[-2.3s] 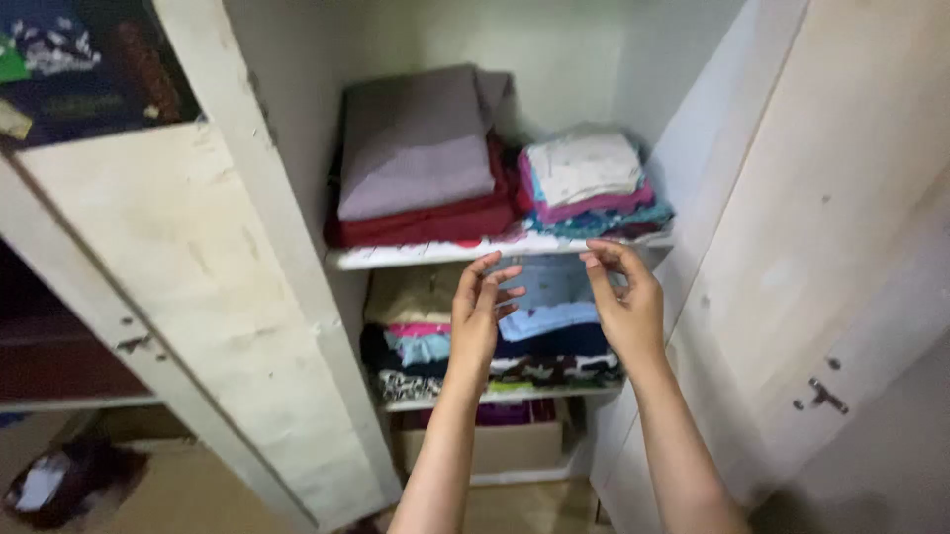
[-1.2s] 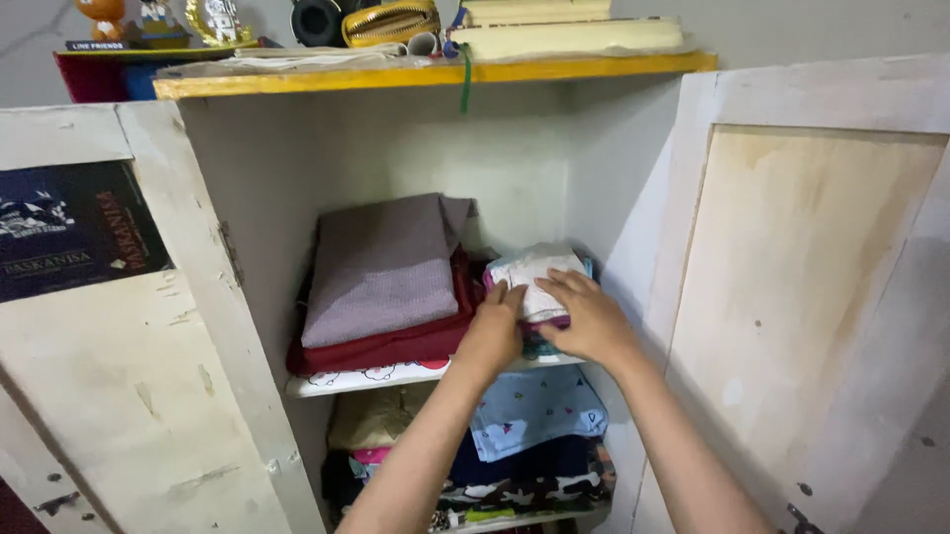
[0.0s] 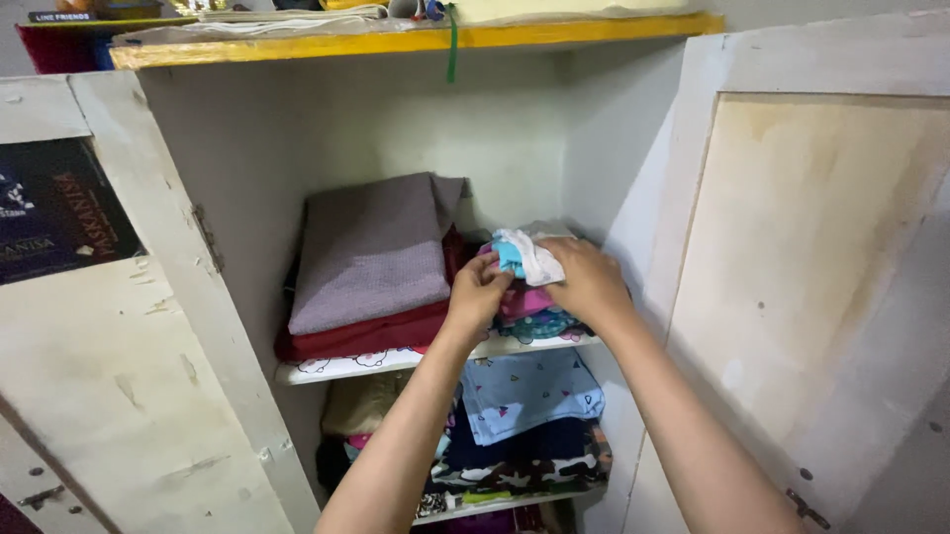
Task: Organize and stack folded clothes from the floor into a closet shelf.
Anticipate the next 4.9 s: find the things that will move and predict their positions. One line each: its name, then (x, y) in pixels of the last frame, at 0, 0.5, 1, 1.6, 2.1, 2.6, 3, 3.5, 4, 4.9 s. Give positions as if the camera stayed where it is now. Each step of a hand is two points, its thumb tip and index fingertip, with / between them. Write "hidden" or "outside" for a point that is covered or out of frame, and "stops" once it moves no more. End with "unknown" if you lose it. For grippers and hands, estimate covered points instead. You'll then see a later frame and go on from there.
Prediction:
stack of white, blue and pink folded clothes: (528, 264) (527, 261) (525, 271) (532, 247) (535, 238) (519, 248) (525, 237) (520, 248) (506, 215) (533, 243)
left hand: (510, 272)/(503, 253) (506, 274)/(507, 270) (501, 259)/(503, 256) (499, 263)/(503, 278) (492, 254)/(489, 258) (482, 247)/(496, 243) (473, 255)/(516, 264) (496, 238)/(520, 232) (486, 214)/(484, 196) (507, 248)/(451, 216)
right hand: (547, 285)/(541, 242) (559, 269)/(539, 233) (544, 316)/(535, 250) (551, 268)/(549, 228) (553, 245)/(563, 228) (512, 287)/(534, 234) (544, 262)/(550, 227) (555, 231)/(550, 221) (607, 212)/(555, 225) (560, 228)/(601, 210)

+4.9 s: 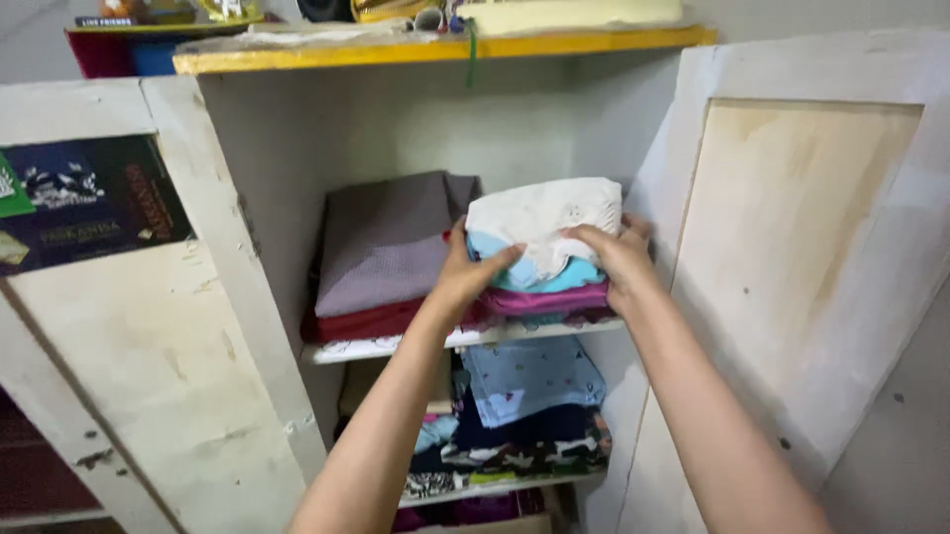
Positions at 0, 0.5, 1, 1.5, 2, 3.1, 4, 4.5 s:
stack of white, blue and pink folded clothes: (543, 245) (529, 214) (520, 223) (519, 238) (520, 240) (519, 236) (537, 237) (537, 237)
left hand: (517, 250)/(463, 219) (509, 219)/(474, 207) (504, 229)/(481, 200) (501, 246)/(486, 224) (511, 247)/(499, 231) (507, 264)/(507, 253) (493, 296)/(481, 259) (464, 392)/(449, 349)
right hand: (570, 230)/(609, 213) (550, 196)/(564, 186) (532, 203)/(554, 178) (539, 222)/(539, 210) (529, 235)/(531, 226) (530, 268)/(535, 222) (544, 303)/(555, 271) (551, 403)/(563, 358)

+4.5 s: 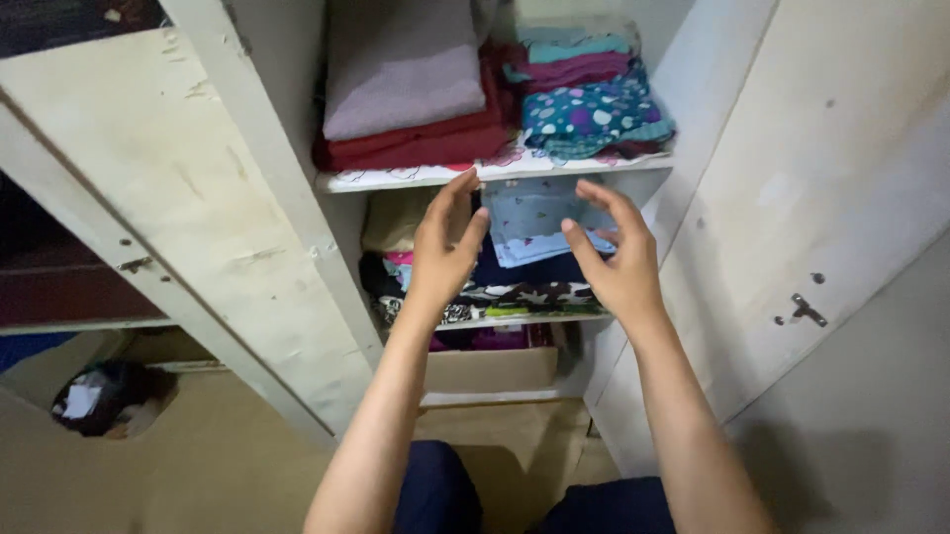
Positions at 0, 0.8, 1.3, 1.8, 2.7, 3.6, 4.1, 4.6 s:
left hand: (484, 214)/(472, 173) (365, 359)/(349, 325) (256, 468)/(240, 434) outside outside outside outside outside
right hand: (566, 224)/(582, 184) (450, 349)/(456, 312) (337, 420)/(336, 382) (208, 512)/(199, 473) outside outside outside outside

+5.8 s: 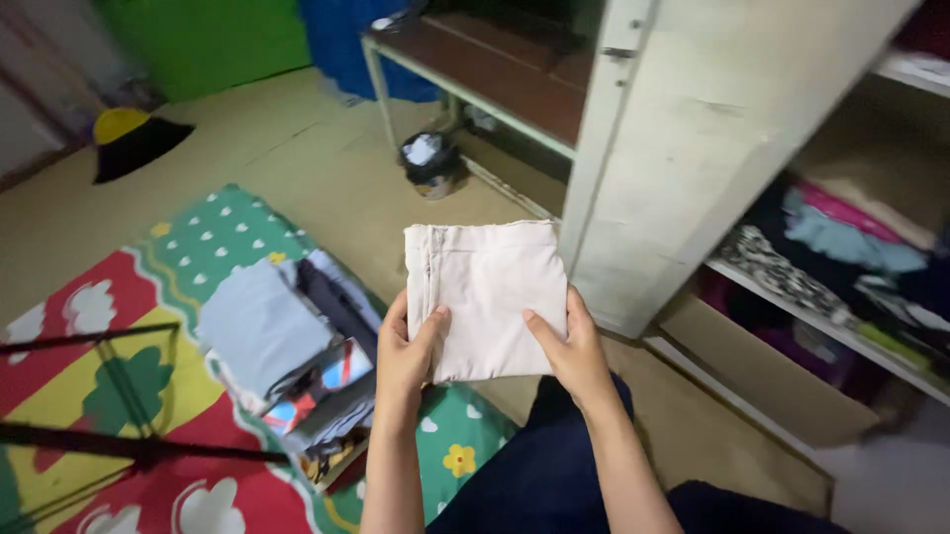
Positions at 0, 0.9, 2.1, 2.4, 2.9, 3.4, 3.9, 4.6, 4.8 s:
folded cream garment: (487, 300) (695, 348) outside outside outside outside outside outside outside
left hand: (443, 311)/(436, 288) (620, 333)/(612, 311) (918, 430)/(918, 373) outside outside outside outside outside outside
right hand: (527, 314)/(538, 278) (706, 376)/(725, 346) outside outside outside outside outside outside outside

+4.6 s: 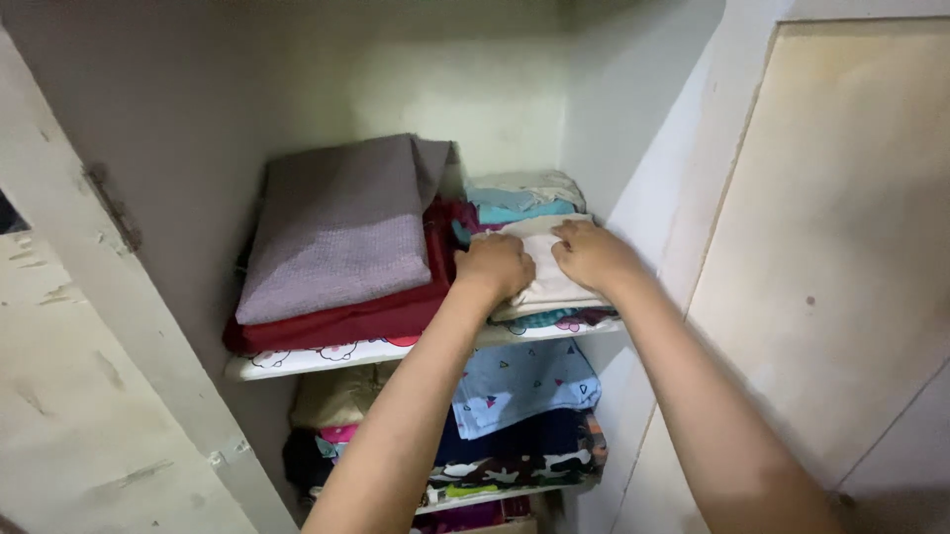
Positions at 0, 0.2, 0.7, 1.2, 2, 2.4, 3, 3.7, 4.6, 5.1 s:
folded cream garment: (545, 267) (544, 275) (541, 262) (541, 261) (551, 292) (587, 311) (587, 311) (587, 311) hidden hidden
left hand: (527, 258)/(516, 250) (525, 264)/(510, 257) (519, 254)/(514, 240) (526, 259)/(514, 251) (492, 266)/(472, 221) (473, 293)/(457, 255) (401, 445)/(389, 382) outside outside unknown
right hand: (558, 244)/(556, 229) (558, 251)/(555, 238) (554, 240)/(551, 227) (555, 241)/(552, 228) (573, 270)/(575, 243) (586, 312)/(585, 277) (587, 456)/(592, 395) outside outside outside

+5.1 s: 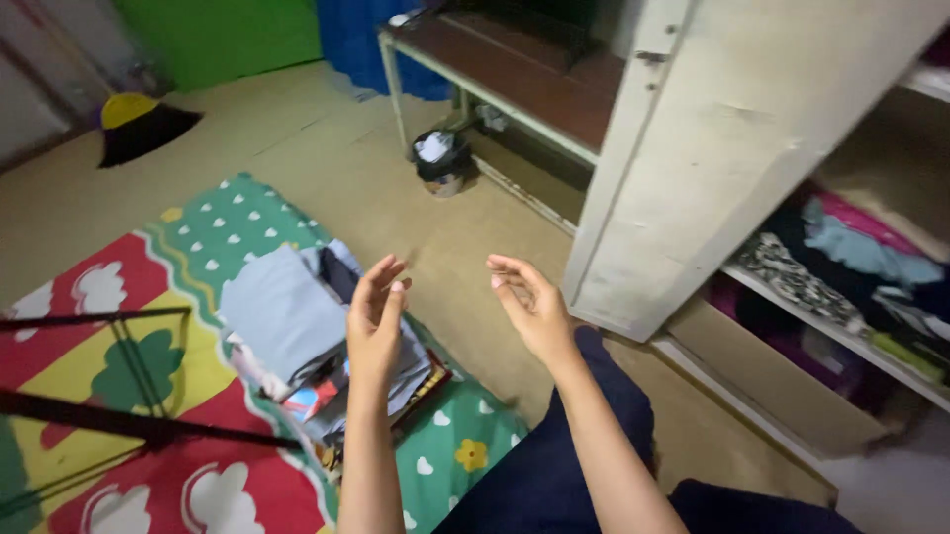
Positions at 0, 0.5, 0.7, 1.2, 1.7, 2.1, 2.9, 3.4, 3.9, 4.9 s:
folded light blue garment: (285, 314) (285, 314) (285, 314) (286, 320) (304, 339) (319, 360) (330, 340) (391, 354) (459, 336) (708, 370)
left hand: (398, 288)/(392, 261) (298, 354)/(283, 335) (291, 378)/(272, 362) (326, 368)/(307, 353) (295, 366)/(313, 372) (315, 358)/(310, 338) (265, 370)/(293, 331) (355, 365)/(353, 339) (421, 329)/(414, 307) (639, 335)/(628, 309)
right hand: (495, 284)/(491, 262) (381, 341)/(376, 320) (356, 365)/(347, 336) (364, 381)/(332, 341) (374, 380)/(347, 369) (385, 347)/(386, 323) (405, 333)/(404, 311) (448, 314)/(443, 304) (511, 301)/(513, 293) (751, 362)/(756, 355)

